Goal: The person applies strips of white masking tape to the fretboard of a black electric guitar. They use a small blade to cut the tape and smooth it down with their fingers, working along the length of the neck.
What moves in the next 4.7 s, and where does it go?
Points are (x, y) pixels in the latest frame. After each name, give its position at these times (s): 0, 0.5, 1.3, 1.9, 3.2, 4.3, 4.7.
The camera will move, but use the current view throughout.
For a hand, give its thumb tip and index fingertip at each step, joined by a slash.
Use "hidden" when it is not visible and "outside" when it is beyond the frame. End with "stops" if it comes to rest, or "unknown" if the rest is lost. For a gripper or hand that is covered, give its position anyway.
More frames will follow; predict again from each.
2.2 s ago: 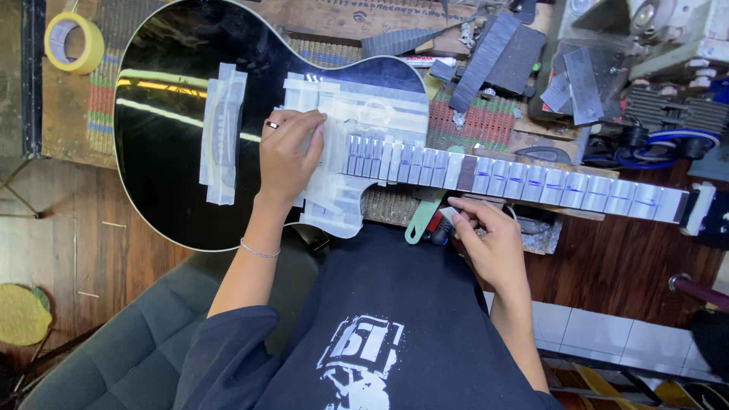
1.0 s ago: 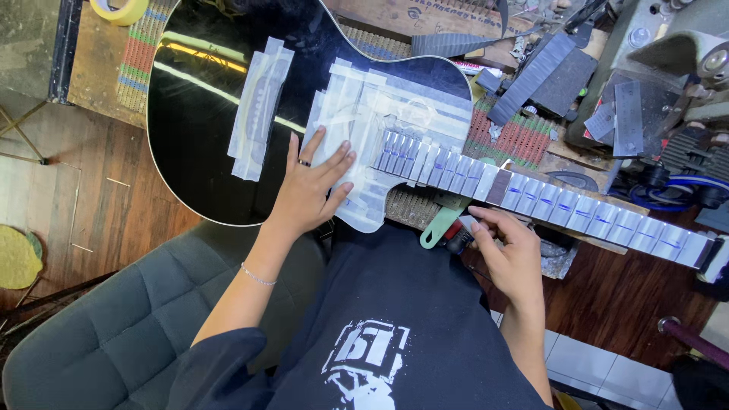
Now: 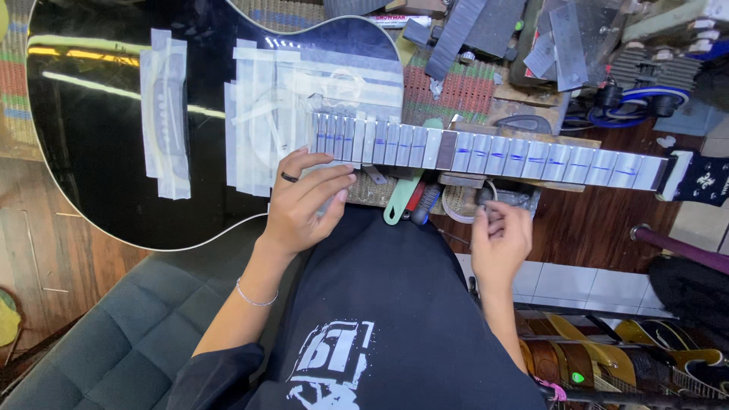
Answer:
white masking tape roll: (468, 200) (485, 226) (477, 213) (489, 219) (460, 227) (451, 204) (453, 203)
left hand: (349, 189)/(358, 180) (459, 240)/(469, 183) (459, 224)/(464, 217) (470, 219)/(465, 215) (443, 190)/(449, 170) (471, 119)/(460, 111) (469, 121)/(459, 113)
right hand: (470, 209)/(473, 203) (495, 229)/(498, 208) (484, 226)/(464, 207) (480, 232)/(465, 218) (442, 255)/(445, 253) (445, 210)/(428, 226) (445, 210)/(429, 227)

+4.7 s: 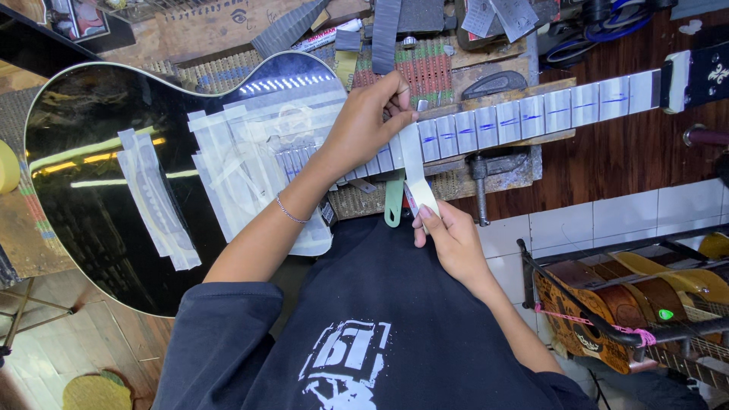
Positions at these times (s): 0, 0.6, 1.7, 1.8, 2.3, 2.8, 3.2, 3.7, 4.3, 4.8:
left hand: (415, 114)/(400, 112) (419, 115)/(410, 100) (418, 123)/(397, 121) (419, 122)/(398, 121) (418, 122)/(397, 122) (418, 121)/(398, 121) (416, 122)/(397, 121) (416, 121)/(396, 121) (408, 119)/(394, 121) (407, 113)/(401, 113)
right hand: (422, 209)/(414, 229) (425, 204)/(420, 228) (425, 211)/(421, 234) (424, 210)/(422, 235) (424, 210)/(424, 238) (421, 216)/(422, 241) (421, 216)/(422, 239) (420, 216)/(421, 241) (420, 216)/(420, 236) (417, 217)/(415, 238)

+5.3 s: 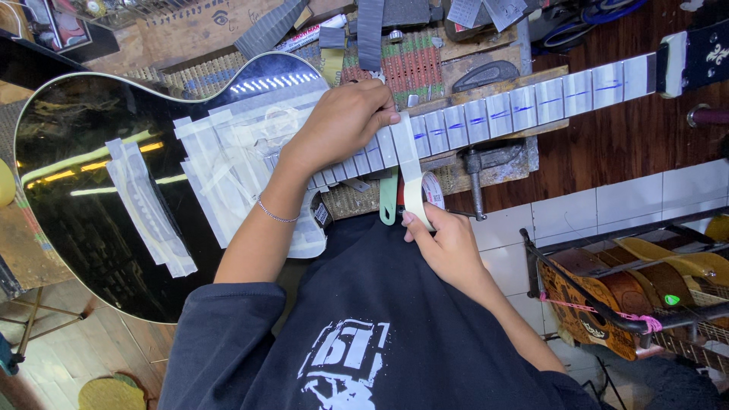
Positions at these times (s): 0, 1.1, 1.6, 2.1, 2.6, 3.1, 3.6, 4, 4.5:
white masking tape roll: (424, 202) (421, 208) (421, 208) (418, 209) (418, 210) (418, 213) (417, 214) (415, 215) (411, 218)
left hand: (398, 116)/(380, 118) (409, 197)/(413, 183) (410, 196)/(415, 186) (409, 199)/(411, 189) (409, 201)/(412, 190) (409, 203)/(412, 192) (407, 202)/(414, 196) (407, 205)/(414, 198) (399, 206)/(407, 199)
right hand: (409, 215)/(409, 237) (416, 216)/(408, 238) (416, 213)/(412, 234) (401, 120)/(404, 92) (391, 121)/(392, 123) (394, 121)/(387, 114) (397, 161)/(380, 108) (402, 173)/(379, 112) (376, 173)/(358, 103)

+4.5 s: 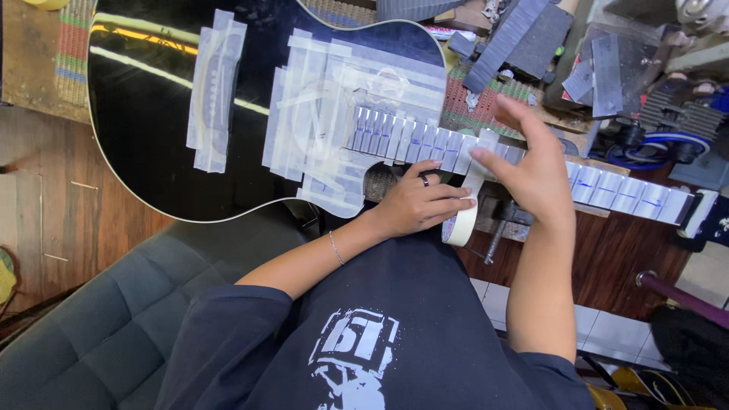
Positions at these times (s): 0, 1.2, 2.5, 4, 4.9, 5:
small metal blade: hidden hidden (472, 233) (483, 218) (481, 189) (481, 187)
left hand: (461, 205)/(470, 203) (402, 189)/(399, 171) (469, 235)/(457, 225) (469, 218)/(467, 217) (461, 200)/(475, 195) (461, 200)/(475, 195)
right hand: (465, 165)/(489, 100) (507, 223)/(503, 214) (474, 236)/(473, 229) (494, 217)/(506, 196) (491, 188)/(492, 190) (491, 187)/(490, 191)

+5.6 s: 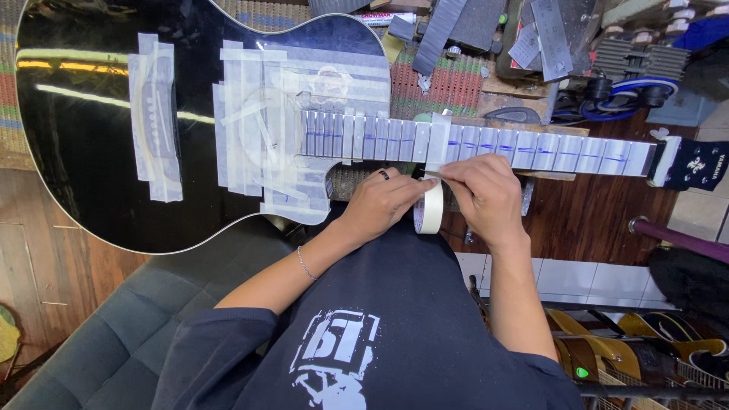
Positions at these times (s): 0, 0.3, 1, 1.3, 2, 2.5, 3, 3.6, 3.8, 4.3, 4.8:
white masking tape roll: (428, 208) (429, 208) (431, 209) (432, 209) (433, 210) (432, 220) (448, 235) (455, 241) (449, 229) (474, 205) (472, 203)
small metal blade: (434, 173) (438, 172) (452, 168) (455, 168) (440, 171) (477, 193) (465, 213) (487, 227) (492, 219) (517, 196) (534, 200)
left hand: (421, 190)/(433, 183) (421, 191)/(433, 183) (421, 192)/(433, 183) (422, 192)/(434, 184) (422, 192)/(435, 183) (425, 196)/(434, 189) (440, 208)/(443, 200) (452, 219)/(454, 211) (448, 210)/(439, 208) (459, 210)/(458, 203) (441, 157)/(461, 85)
right hand: (445, 172)/(442, 177) (456, 172)/(454, 177) (470, 172)/(467, 176) (475, 171)/(470, 175) (457, 173)/(455, 178) (493, 189)/(489, 192) (479, 212)/(483, 212) (495, 225)/(499, 225) (501, 220)/(504, 217) (526, 202)/(531, 203) (541, 207)/(547, 205)

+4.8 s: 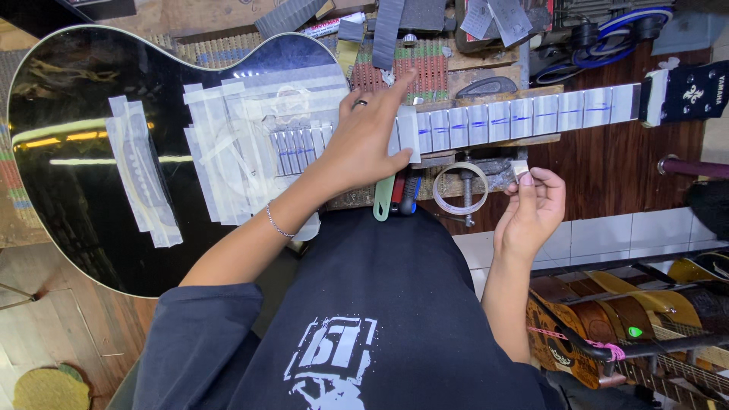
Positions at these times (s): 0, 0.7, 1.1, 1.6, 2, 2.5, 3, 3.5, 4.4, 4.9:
small metal blade: (519, 170) (521, 170) (517, 167) (525, 176) (512, 178) (475, 182) (461, 185) (416, 156) hidden hidden
strip of white masking tape: (409, 134) (409, 134) (409, 134) (409, 134) (409, 134) (409, 134) (409, 134) (412, 136) (413, 119) (413, 119)
left hand: (410, 149)/(410, 75) (408, 153)/(414, 83) (407, 125)/(416, 87) (408, 134)/(424, 102) (409, 128)/(421, 104) (409, 149)/(424, 96) (410, 151)/(426, 96) (407, 104)/(409, 100) stops
right hand: (528, 176)/(535, 172) (533, 177)/(540, 176) (530, 173)/(538, 172) (537, 183)/(545, 178) (513, 191)/(523, 185) (473, 192)/(480, 185) (449, 191)/(465, 181) (416, 157)/(415, 155) (414, 124)/(407, 130) (413, 122)/(406, 131)

